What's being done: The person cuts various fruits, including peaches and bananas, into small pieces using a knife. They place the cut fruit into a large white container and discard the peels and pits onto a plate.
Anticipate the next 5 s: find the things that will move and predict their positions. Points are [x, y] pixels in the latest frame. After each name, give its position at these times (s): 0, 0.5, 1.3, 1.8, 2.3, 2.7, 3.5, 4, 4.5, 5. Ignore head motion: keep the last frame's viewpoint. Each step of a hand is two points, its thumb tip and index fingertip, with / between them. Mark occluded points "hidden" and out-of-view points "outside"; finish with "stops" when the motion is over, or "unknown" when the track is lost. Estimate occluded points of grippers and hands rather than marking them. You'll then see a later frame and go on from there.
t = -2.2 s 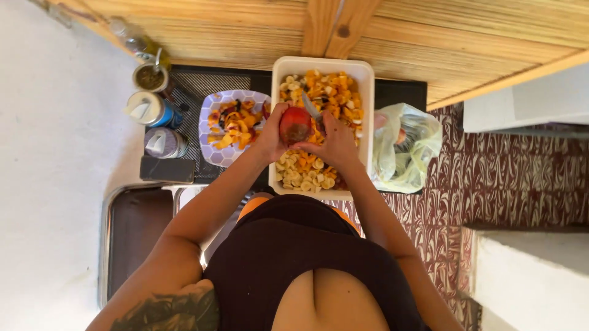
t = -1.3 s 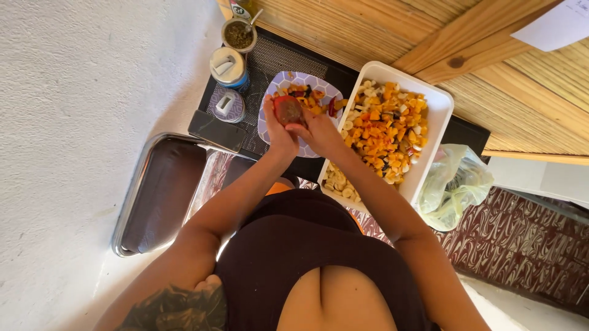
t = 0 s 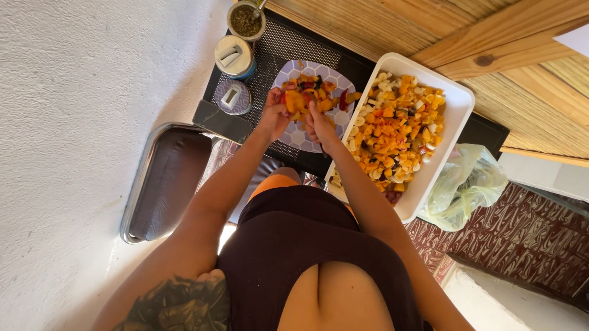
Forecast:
red-skinned peach: [294, 101] [298, 104] [298, 94] [297, 100] [311, 99] [316, 97] [305, 91] [291, 95] [340, 117] [317, 109]
small black-handled knife: [310, 112] [315, 102] [320, 103] [316, 100] [327, 94] [333, 100] [325, 98] [320, 97] [357, 113] [331, 109]
left hand: [289, 115]/[280, 93] [293, 125]/[285, 97] [290, 104]/[288, 82] [288, 111]/[284, 94] [304, 110]/[295, 100] [310, 113]/[298, 95] [305, 106]/[291, 94] [275, 92]/[289, 85] [339, 109]/[338, 97] [321, 100]/[307, 93]
right hand: [310, 99]/[315, 127] [296, 119]/[323, 101] [325, 98]/[319, 123] [305, 109]/[314, 109] [300, 115]/[331, 96] [305, 116]/[340, 94] [318, 95]/[319, 125] [322, 96]/[323, 120] [335, 132]/[353, 117] [330, 118]/[332, 121]

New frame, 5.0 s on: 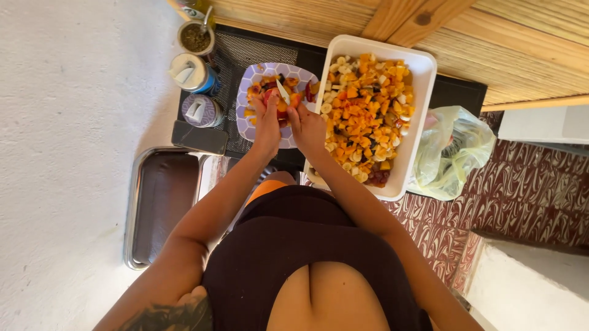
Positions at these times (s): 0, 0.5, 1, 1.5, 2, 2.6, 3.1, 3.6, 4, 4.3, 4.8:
red-skinned peach: [276, 104] [266, 107] [265, 103] [264, 104] [261, 103] [243, 105] [260, 112] [262, 107] [263, 104] [262, 104] [268, 102]
small black-handled knife: [288, 101] [279, 99] [272, 92] [267, 95] [263, 98] [276, 97] [269, 97] [271, 97] [275, 95] stops
left hand: [275, 94]/[265, 92] [270, 109]/[267, 96] [267, 102]/[263, 87] [265, 96]/[256, 85] [250, 93]/[251, 91] [226, 88]/[249, 92] [249, 94]/[266, 102] [255, 98]/[266, 97] [253, 98]/[261, 87] [252, 97]/[258, 88] [258, 97]/[263, 86]
right hand: [287, 109]/[294, 112] [272, 117]/[287, 123] [274, 101]/[280, 121] [270, 106]/[279, 129] [265, 97]/[279, 124] [282, 87]/[287, 117] [260, 115]/[266, 99] [263, 108]/[273, 110] [253, 123]/[277, 96] [262, 117]/[276, 101] [260, 119]/[278, 93]

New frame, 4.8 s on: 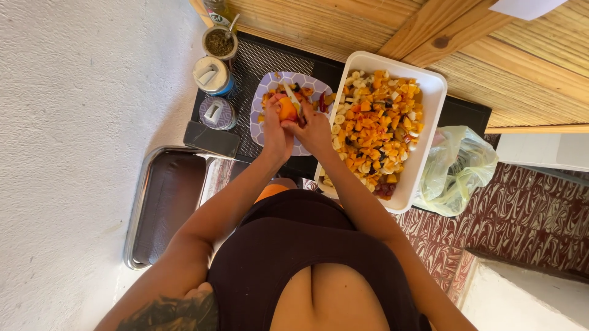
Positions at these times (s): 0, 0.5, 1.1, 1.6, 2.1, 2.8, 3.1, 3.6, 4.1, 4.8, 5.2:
red-skinned peach: [288, 110] [291, 110] [288, 105] [286, 105] [271, 92] [262, 111] [257, 128] [273, 131] [287, 133] [294, 122] [284, 136]
small black-handled knife: [297, 105] [299, 99] [296, 100] [286, 106] [293, 111] [289, 105] [304, 115] [325, 129] [324, 108] [325, 108] [310, 117]
left hand: [279, 104]/[284, 94] [282, 103]/[287, 94] [280, 98]/[286, 89] [275, 102]/[280, 97] [253, 85]/[280, 88] [257, 102]/[260, 109] [264, 114]/[267, 120] unknown
right hand: [279, 125]/[297, 102] [280, 128]/[299, 110] [280, 120]/[297, 101] [281, 116]/[297, 112] [298, 108]/[307, 133] [288, 108]/[302, 124] [287, 109]/[300, 131] [311, 103]/[320, 113] [314, 95]/[322, 103] [318, 104]/[327, 111] [303, 123]/[310, 125]

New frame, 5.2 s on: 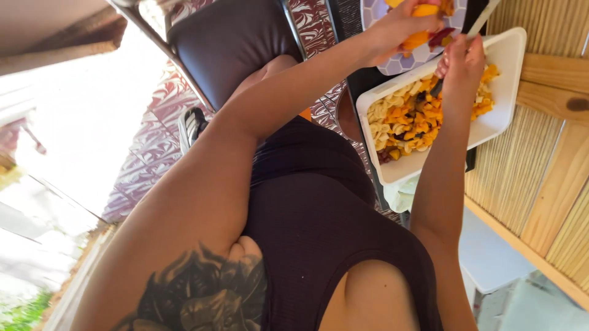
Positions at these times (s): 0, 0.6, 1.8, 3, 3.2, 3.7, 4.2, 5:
red-skinned peach: [420, 23] [411, 47] [417, 81] [421, 78] [427, 65] [415, 17] [473, 16] [513, 17]
small black-handled knife: [469, 39] [478, 153] [374, 175] [381, 180] [379, 172] [375, 165] [400, 189] [527, 27]
left hand: [440, 27]/[439, 13] [431, 47]/[429, 37] [432, 85]/[421, 81] [432, 82]/[428, 75] [438, 66]/[442, 60] [432, 15]/outside [489, 5]/[488, 9] [517, 6]/[535, 1]
right hand: [457, 37]/[452, 45] [471, 148]/[464, 154] [381, 185]/[373, 171] [387, 185]/[377, 174] [388, 179]/[377, 168] [387, 175]/[375, 163] [401, 185]/[391, 188] [489, 28]/[502, 41]

